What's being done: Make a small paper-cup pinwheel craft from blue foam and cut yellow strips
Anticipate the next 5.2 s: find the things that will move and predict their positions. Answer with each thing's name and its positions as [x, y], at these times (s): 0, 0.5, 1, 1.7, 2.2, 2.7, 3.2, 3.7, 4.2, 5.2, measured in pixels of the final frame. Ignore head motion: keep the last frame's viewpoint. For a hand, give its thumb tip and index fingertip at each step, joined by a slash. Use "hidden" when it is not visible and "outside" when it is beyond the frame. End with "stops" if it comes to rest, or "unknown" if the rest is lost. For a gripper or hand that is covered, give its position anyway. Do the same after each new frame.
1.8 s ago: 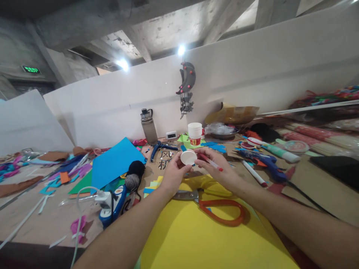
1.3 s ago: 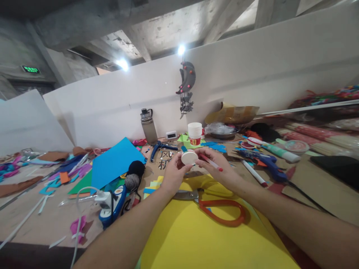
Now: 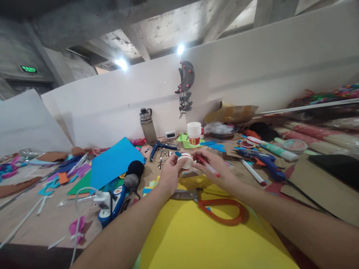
red marker pen: [209, 167] [212, 164] [212, 165] [209, 167] [208, 168] [208, 168] [209, 163] [209, 162] [212, 157] [219, 159]
left hand: [187, 158]/[185, 154] [180, 154]/[181, 155] [179, 153]/[185, 156] [185, 157]/[185, 157] [188, 160]/[185, 156] [191, 161]/[188, 159] [187, 159]/[185, 158] [185, 159]/[182, 157] [189, 159]/[185, 157] [190, 161]/[188, 157]
right hand: [194, 162]/[191, 157] [195, 157]/[192, 155] [195, 157]/[191, 156] [193, 161]/[188, 155] [194, 163]/[190, 157] [195, 163]/[191, 158] [195, 158]/[191, 155] [198, 156]/[194, 155] [200, 152]/[196, 152] [199, 153]/[194, 151]

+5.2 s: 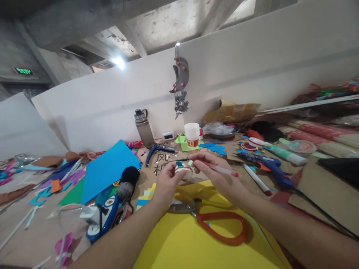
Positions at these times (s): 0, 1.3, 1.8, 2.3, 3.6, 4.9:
red marker pen: [219, 169] [211, 157] [213, 156] [214, 157] [226, 156] [216, 163]
left hand: [186, 170]/[184, 164] [189, 173]/[185, 167] [188, 172]/[185, 169] [189, 173]/[185, 169] [190, 173]/[184, 168] [195, 179]/[192, 175]
right hand: [196, 161]/[190, 159] [200, 154]/[197, 161] [200, 156]/[196, 163] [199, 157]/[196, 164] [204, 155]/[200, 158] [194, 168]/[194, 172]

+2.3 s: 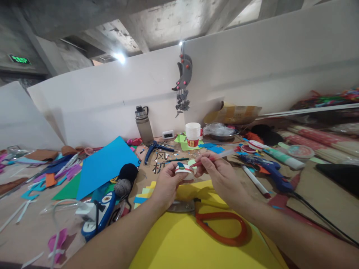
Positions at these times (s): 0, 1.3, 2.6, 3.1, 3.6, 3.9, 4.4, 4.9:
red marker pen: [217, 157] [230, 156] [218, 163] [218, 164] [224, 162] [229, 158] [224, 157] [226, 158]
left hand: [189, 172]/[186, 168] [190, 173]/[185, 167] [195, 179]/[192, 175] [196, 179]/[193, 175] [196, 181]/[193, 175] [191, 173]/[185, 169] [184, 168]/[178, 161] [185, 169]/[179, 163]
right hand: [202, 156]/[198, 163] [206, 154]/[203, 157] [196, 167]/[195, 172] [195, 168]/[195, 173] [200, 163]/[198, 167] [205, 157]/[202, 158] [203, 156]/[201, 158] [202, 159]/[198, 162]

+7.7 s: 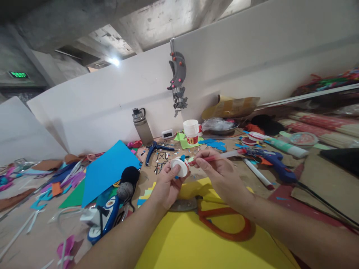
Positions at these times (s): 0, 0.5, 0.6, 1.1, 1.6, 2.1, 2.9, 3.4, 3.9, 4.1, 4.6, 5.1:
small white paper-cup base with red stripe and blue tabs: [179, 168] [181, 169] [180, 167] [177, 163] [175, 162] [177, 163] [175, 164] [175, 160] [177, 158] [180, 160] [185, 162] [185, 165]
red marker pen: [220, 156] [220, 156] [223, 154] [221, 155] [218, 158] [203, 154] hidden hidden hidden hidden hidden hidden
left hand: [179, 164]/[178, 160] [180, 166]/[180, 161] [179, 165]/[178, 158] [178, 163]/[176, 159] [175, 161]/[173, 159] [180, 165]/[174, 158] [177, 162]/[174, 158] [175, 163]/[171, 157] [177, 163]/[172, 153] [179, 165]/[175, 152] [181, 166]/[178, 157] [183, 169]/[180, 158]
right hand: [197, 158]/[194, 162] [199, 157]/[196, 159] [200, 155]/[198, 157] [198, 155]/[196, 157] [194, 160]/[192, 161] [194, 157]/[198, 168] [198, 170]/[200, 172] [200, 174]/[203, 172] [202, 174]/[203, 171] [203, 174]/[203, 172] [198, 166]/[192, 158] [193, 167]/[188, 163]

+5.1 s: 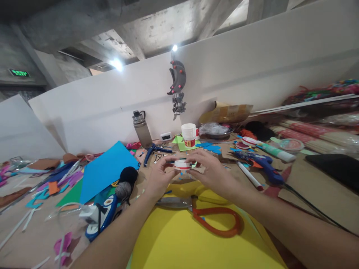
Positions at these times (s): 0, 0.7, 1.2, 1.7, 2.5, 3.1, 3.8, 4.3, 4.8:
small white paper-cup base with red stripe and blue tabs: [182, 165] [182, 166] [180, 166] [180, 169] [180, 168] [177, 163] [174, 160] stops
left hand: [180, 170]/[178, 159] [180, 169]/[178, 163] [180, 169]/[174, 157] [182, 172]/[175, 161] [181, 171]/[174, 163] [176, 165]/[175, 162] [172, 160]/[175, 157] [168, 159]/[170, 157] [169, 159]/[168, 154]
right hand: [189, 168]/[184, 164] [190, 168]/[187, 164] [187, 170]/[188, 165] [191, 172]/[187, 171] [192, 172]/[187, 169] [184, 173]/[183, 164] [186, 173]/[181, 162] [188, 167]/[185, 163] [188, 166]/[187, 165]

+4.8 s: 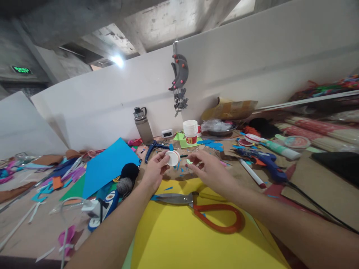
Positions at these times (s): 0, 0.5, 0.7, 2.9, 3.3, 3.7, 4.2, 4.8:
large orange-handled scissors: [200, 208] [200, 208] [200, 208] [198, 197] [205, 151] [204, 158] [203, 158] [203, 165]
long blue foam strip: hidden hidden hidden [157, 200] [157, 200] [157, 199] [154, 184] hidden
left hand: [170, 155]/[169, 151] [173, 158]/[172, 152] [174, 158]/[173, 153] [154, 147]/[154, 148] [165, 156]/[164, 159] [168, 206]/[172, 193] [165, 175]/[161, 175] [156, 163]/[154, 161]
right hand: [189, 162]/[188, 162] [188, 163]/[185, 161] [188, 162]/[186, 163] [205, 198]/[192, 185] [206, 153]/[207, 145] [202, 157]/[204, 150] [203, 161]/[205, 153] [204, 166]/[204, 161]

